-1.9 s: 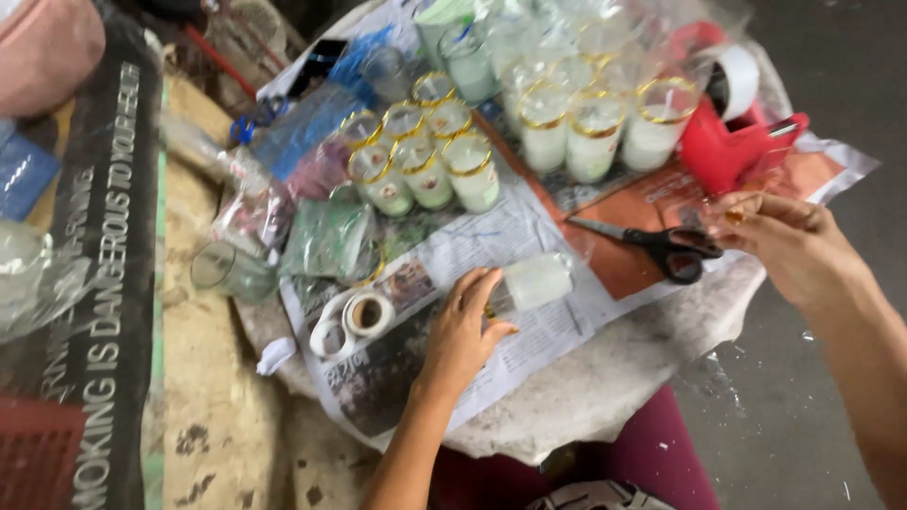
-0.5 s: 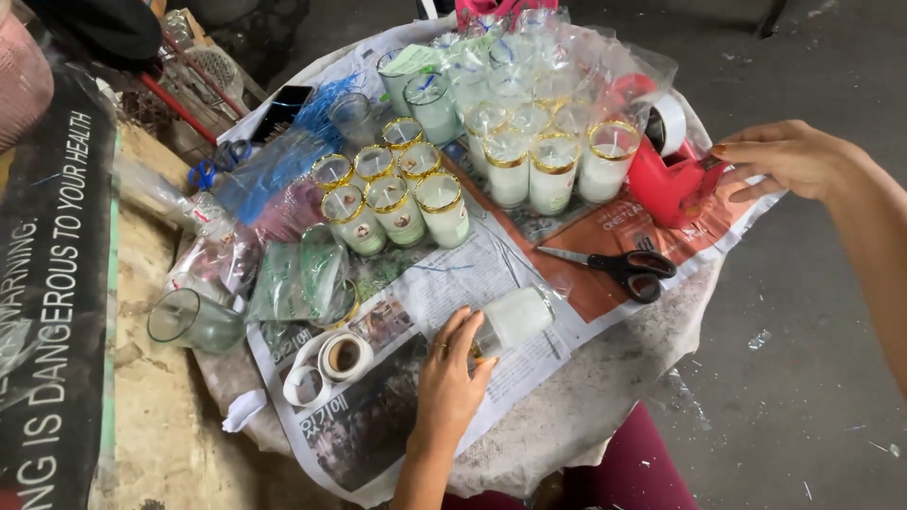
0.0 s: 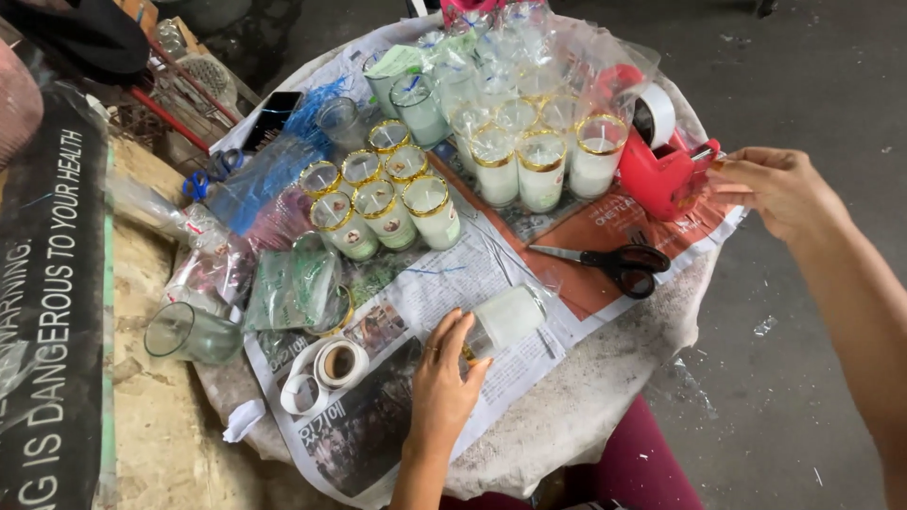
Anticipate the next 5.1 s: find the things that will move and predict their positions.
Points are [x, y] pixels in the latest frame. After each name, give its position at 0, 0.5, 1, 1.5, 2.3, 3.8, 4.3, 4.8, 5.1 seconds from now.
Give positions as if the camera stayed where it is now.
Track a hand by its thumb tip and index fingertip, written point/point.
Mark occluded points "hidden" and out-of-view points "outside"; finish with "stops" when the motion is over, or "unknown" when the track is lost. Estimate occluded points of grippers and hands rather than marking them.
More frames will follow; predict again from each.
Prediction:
gold-rimmed glass candle in clear wrap: [502, 319] [503, 312] [493, 333] [513, 317] [485, 314] [481, 322] [485, 322] stops
left hand: [489, 360]/[469, 316] [483, 354]/[458, 316] [489, 359]/[440, 300] [504, 327]/[481, 289] [447, 295]/[467, 270] [477, 317]/[479, 303] [479, 307]/[475, 304] [466, 304]/[467, 298] [460, 315]/[467, 305]
right hand: [714, 170]/[711, 169] [552, 314]/[545, 315] [476, 322]/[466, 291] [526, 367]/[522, 379] [480, 343]/[457, 351] [718, 127]/[717, 132] [689, 204]/[696, 202] [488, 318]/[491, 307] [486, 315]/[484, 300]

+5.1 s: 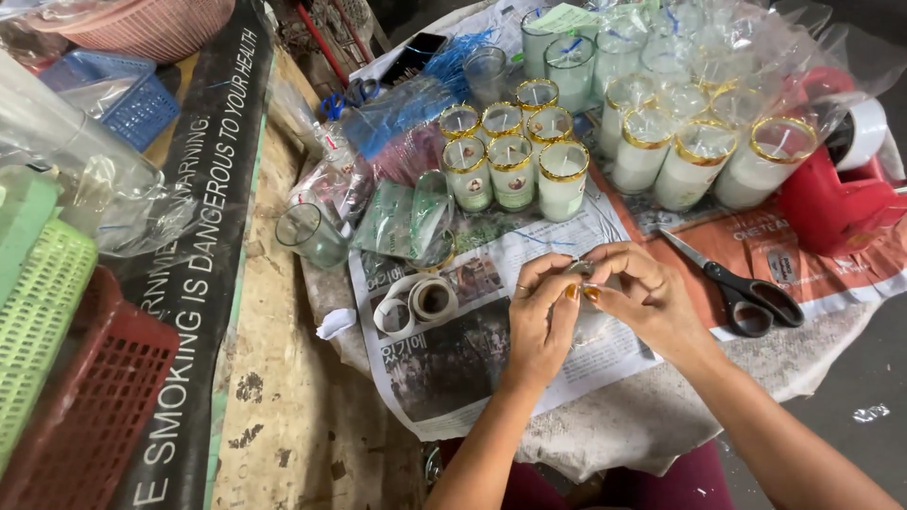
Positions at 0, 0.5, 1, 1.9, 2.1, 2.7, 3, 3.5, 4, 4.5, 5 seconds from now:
gold-rimmed glass candle in clear wrap: [588, 305] [590, 307] [592, 300] [744, 197] stops
gold-rimmed glass candle: [561, 180] [561, 180] [561, 180] [561, 180] [559, 175] [576, 268] stops
greenish pack of plastic bags: [402, 220] [402, 220] [402, 220] [402, 220] [402, 220] [402, 220] [387, 215] [379, 212] [372, 200] [348, 179] [403, 222]
left hand: [573, 287]/[581, 280] [573, 297]/[558, 282] [614, 333]/[566, 264] [552, 237]/[549, 211] [561, 202]/[554, 183] [481, 216]/[490, 195] [422, 207]/[439, 224] [403, 228]/[406, 228] [367, 200]/[346, 197] [320, 152]/[323, 158] [315, 139]/[329, 152]
right hand: [592, 297]/[595, 282] [586, 283]/[581, 273] [566, 248]/[561, 253] [727, 226]/[766, 178] [747, 244]/[798, 186] [658, 308]/[675, 273] [655, 313]/[666, 276] [651, 326]/[649, 301] [650, 324]/[639, 312] [648, 325]/[636, 311] [660, 318]/[645, 311]

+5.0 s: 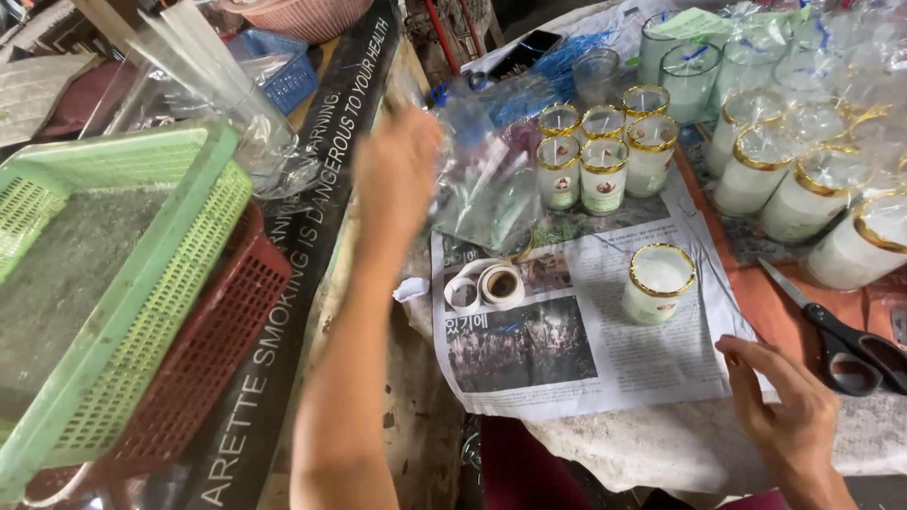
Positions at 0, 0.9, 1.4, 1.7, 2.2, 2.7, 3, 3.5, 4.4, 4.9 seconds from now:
gold-rimmed glass candle: [658, 283] [658, 283] [658, 283] [658, 283] [658, 283] [658, 283] [658, 283] [713, 274] [621, 292] [632, 260]
clear plastic bag: hidden [609, 316] [622, 365] [560, 361] [606, 348] [651, 394] [605, 318] [618, 314] [621, 287] [638, 247]
left hand: [428, 123]/[438, 136] [611, 364]/[583, 394] [627, 372]/[616, 339] [613, 393]/[625, 383] [605, 357]/[578, 376] [606, 406]/[627, 396] [572, 357]/[594, 342] [577, 329]/[599, 295] [581, 299]/[578, 248] [586, 230]/[589, 198]
right hand: [740, 354]/[724, 343] [687, 393]/[703, 374] [659, 375]/[656, 377] [618, 361]/[623, 332] [631, 368]/[621, 375] [646, 372]/[673, 340] [697, 349]/[687, 330] [714, 307]/[772, 223] [676, 287]/[666, 236] [704, 223]/[706, 195]

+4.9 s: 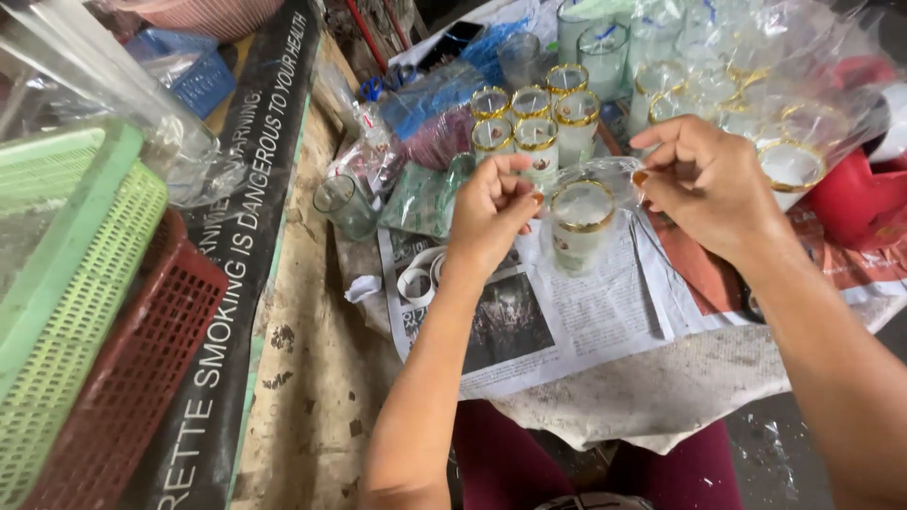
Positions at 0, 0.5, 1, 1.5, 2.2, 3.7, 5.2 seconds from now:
gold-rimmed glass candle: [580, 225] [603, 267] [594, 260] [595, 244] [596, 221] [614, 281] [620, 291]
clear plastic bag: [584, 213] [609, 240] [598, 238] [646, 217] [600, 209] [590, 280] [615, 290]
left hand: [533, 203]/[532, 171] [538, 174]/[548, 144] [538, 208]/[546, 216] [685, 263]/[632, 232] [620, 110]/[610, 142] [471, 255]/[464, 245] [573, 275]/[566, 282]
right hand: [639, 182]/[638, 155] [694, 197]/[671, 162] [680, 223]/[697, 235] [759, 229]/[748, 219] [649, 256]/[641, 253] [711, 269]/[698, 264] [660, 279]/[668, 284]

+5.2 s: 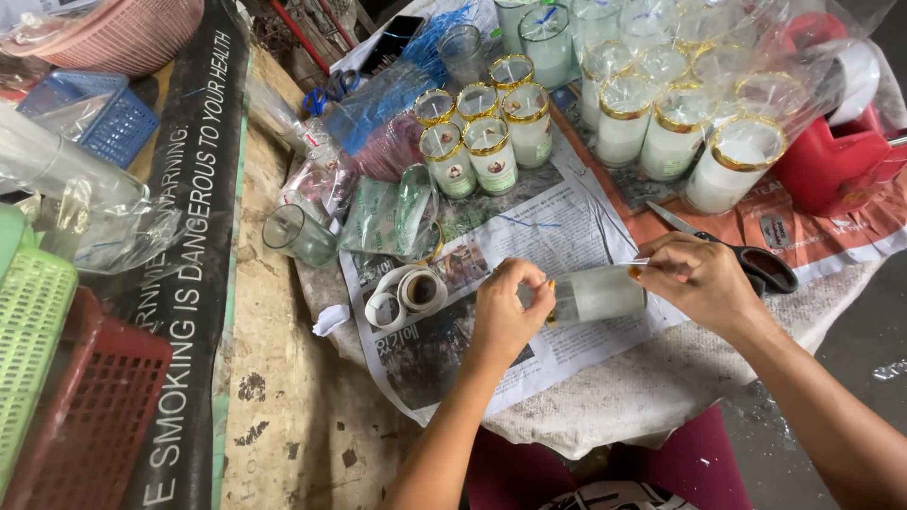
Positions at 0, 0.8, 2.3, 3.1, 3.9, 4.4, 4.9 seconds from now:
left hand: [544, 285]/[537, 294] [567, 337]/[565, 285] [571, 315]/[564, 266] [573, 318]/[563, 270] [576, 315]/[564, 267] [573, 319]/[550, 265] [572, 315]/[538, 247]
right hand: [635, 276]/[643, 280] outside [617, 269]/[620, 255] outside [870, 204]/[864, 197] [569, 289]/[566, 271] [552, 263]/[555, 249]

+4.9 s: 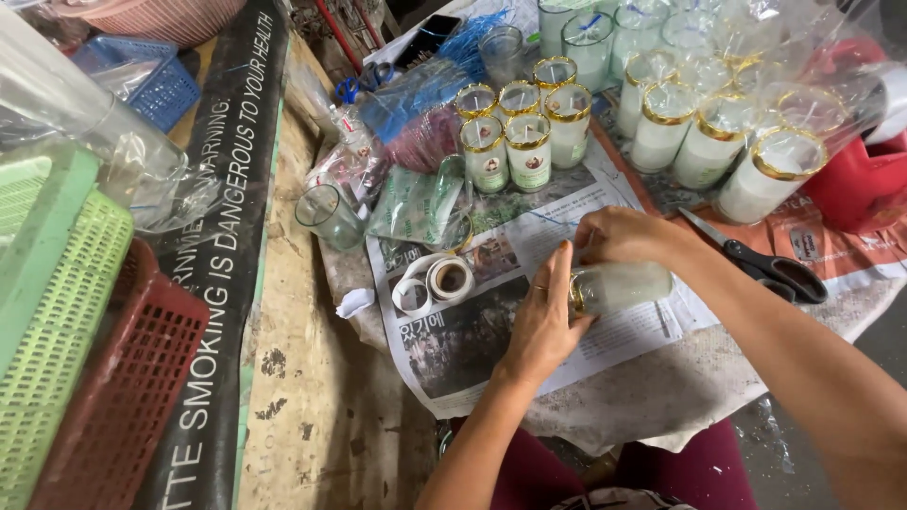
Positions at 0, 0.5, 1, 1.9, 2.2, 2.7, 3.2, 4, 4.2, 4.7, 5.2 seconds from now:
gold-rimmed glass candle: [618, 286] [648, 274] [620, 288] [625, 301] [625, 306] [621, 309] [624, 311] [629, 300] [625, 296] [624, 293] [623, 286]
clear plastic bag: [618, 286] [648, 274] [620, 292] [625, 309] [624, 312] [620, 316] [623, 318] [626, 306] [622, 303] [624, 298] [623, 295]
left hand: [597, 314]/[571, 243] [668, 259]/[632, 264] [606, 268]/[620, 244] [617, 296]/[624, 266] [619, 294]/[626, 272] [608, 284]/[629, 270] [630, 304]/[627, 283] [615, 297]/[622, 291] [616, 295]/[620, 291] [620, 285]/[625, 281] [607, 278]/[620, 274]
right hand: [576, 264]/[580, 251] [650, 314]/[633, 305] [651, 324]/[658, 287] [638, 280]/[664, 296] [641, 287]/[648, 297] [628, 298]/[629, 303] [623, 285]/[625, 293] outside outside [832, 278]/[826, 256] [621, 296]/[626, 273]

